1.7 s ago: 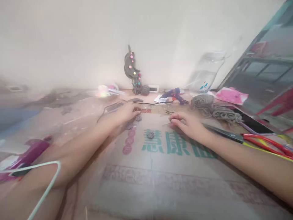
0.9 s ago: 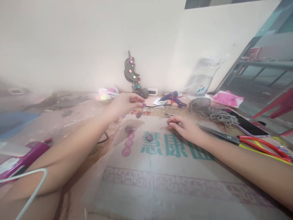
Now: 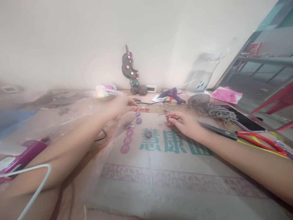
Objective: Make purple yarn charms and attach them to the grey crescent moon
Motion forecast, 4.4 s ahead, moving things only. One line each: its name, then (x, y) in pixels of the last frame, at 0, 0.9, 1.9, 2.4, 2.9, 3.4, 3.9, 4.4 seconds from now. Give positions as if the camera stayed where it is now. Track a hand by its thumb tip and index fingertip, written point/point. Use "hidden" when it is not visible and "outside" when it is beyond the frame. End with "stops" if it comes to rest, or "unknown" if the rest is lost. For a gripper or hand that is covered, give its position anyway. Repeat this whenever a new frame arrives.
blue hot glue gun: (172, 94) (172, 94) (172, 94) (172, 94) (172, 94) (172, 94) (171, 94) (178, 88)
small grey-purple yarn rosette: (148, 134) (151, 124) (157, 123) (157, 122) (158, 123) (157, 122) (156, 122) (155, 120)
left hand: (137, 109)/(137, 109) (152, 125)/(155, 125) (157, 125)/(158, 124) (156, 124)/(158, 122) (157, 123)/(157, 125) (156, 122)/(157, 120) (156, 124)/(157, 119) (156, 121)/(155, 121)
right hand: (169, 119)/(166, 118) (172, 116)/(170, 114) (165, 128)/(165, 130) (168, 123)/(169, 126) (186, 101)/(187, 107) (176, 99)/(178, 94) (170, 99)/(172, 96) (175, 92)/(177, 95)

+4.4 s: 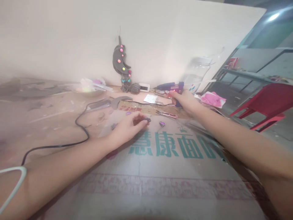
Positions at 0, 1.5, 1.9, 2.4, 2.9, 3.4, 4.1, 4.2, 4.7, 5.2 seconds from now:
blue hot glue gun: (173, 89) (179, 115) (178, 116) (178, 115) (178, 114) (178, 115) (177, 118) stops
left hand: (149, 122)/(147, 121) (146, 116)/(146, 122) (146, 118)/(148, 115) (147, 118)/(146, 119) (147, 121)/(147, 119) (147, 119)/(145, 120) (145, 120)/(143, 119) (145, 120)/(143, 119) (147, 121)/(147, 118) (148, 119)/(147, 122)
right hand: (169, 92)/(170, 95) (170, 119)/(170, 125) (169, 119)/(168, 124) (169, 119)/(168, 124) (169, 118)/(168, 124) (170, 118)/(168, 125) (168, 123)/(174, 129) stops

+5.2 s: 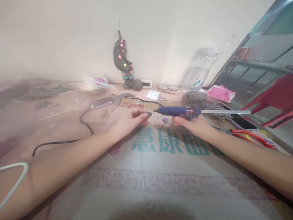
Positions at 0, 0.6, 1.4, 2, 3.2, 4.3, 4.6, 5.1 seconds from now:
blue hot glue gun: (181, 112) (180, 113) (180, 114) (180, 114) (193, 96) (183, 115) stops
right hand: (171, 119)/(178, 125) (169, 119)/(175, 124) (170, 119)/(169, 119) (169, 119)/(168, 119) (186, 99)/(179, 108) (174, 120)/(173, 120) stops

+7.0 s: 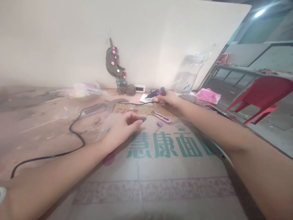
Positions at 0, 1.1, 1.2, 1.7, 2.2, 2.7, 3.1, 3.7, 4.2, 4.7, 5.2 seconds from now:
small grey-purple yarn rosette: (143, 119) (149, 127) (149, 127) (149, 129) (149, 130) (149, 131) (149, 132) stops
purple bead on grey yarn strand: (159, 124) (161, 127) (160, 126) (158, 130) (156, 128) (155, 128) (155, 129) (154, 129) (154, 129) (154, 129) hidden
left hand: (144, 121)/(140, 122) (147, 128)/(147, 127) (147, 129)/(147, 128) (148, 129)/(149, 129) (150, 131)/(150, 132) (150, 132)/(150, 132) (149, 134)/(152, 132) (149, 134)/(150, 131) (148, 134)/(149, 132) stops

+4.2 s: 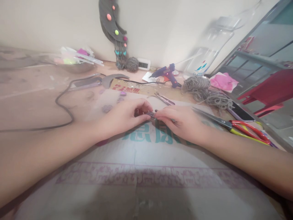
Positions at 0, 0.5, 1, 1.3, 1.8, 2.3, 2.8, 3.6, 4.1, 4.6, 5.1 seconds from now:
purple bead on grey yarn strand: (157, 112) (157, 112) hidden hidden hidden hidden (159, 111) (163, 108) (160, 111) stops
left hand: (150, 117)/(151, 115) (151, 117)/(149, 115) (151, 118)/(150, 116) (153, 117)/(153, 118) (152, 117)/(153, 119) (153, 116)/(152, 119) (154, 118)/(153, 119) (152, 114)/(152, 117) (153, 115)/(153, 117) (154, 116)/(153, 119) (154, 118)/(153, 121)
right hand: (160, 117)/(154, 119) (159, 119)/(160, 117) (158, 120)/(156, 114) (159, 119)/(155, 113) (157, 118)/(153, 115) (160, 114)/(154, 109) (159, 110)/(159, 114) (169, 107)/(163, 107) (162, 111)/(159, 113) (159, 114)/(158, 115) (161, 114)/(158, 115)

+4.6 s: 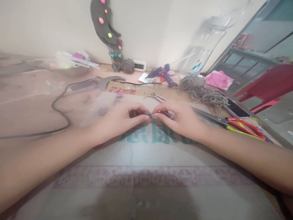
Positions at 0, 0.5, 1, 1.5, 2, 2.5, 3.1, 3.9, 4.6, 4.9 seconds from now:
small grey-purple yarn rosette: (150, 115) (149, 115) (148, 117) (147, 116) (147, 117) (146, 117) (147, 117) (151, 116) (154, 108) (153, 110)
purple bead on grey yarn strand: (156, 114) (155, 113) hidden hidden hidden (155, 113) hidden hidden (160, 110) (159, 110)
left hand: (150, 117)/(149, 119) (150, 119)/(149, 121) (153, 124)/(148, 120) (150, 122)/(148, 122) (151, 122)/(149, 123) (149, 121)/(148, 124) (149, 121)/(147, 122) (149, 120)/(150, 123) (141, 103)/(141, 102) (134, 98)/(132, 109)
right hand: (155, 115)/(154, 116) (156, 114)/(154, 116) (155, 116)/(153, 117) (154, 117)/(151, 117) (155, 115)/(153, 116) (155, 116)/(152, 115) (159, 117)/(152, 122) (160, 116)/(156, 118) (162, 113)/(160, 113) (162, 113)/(160, 114)

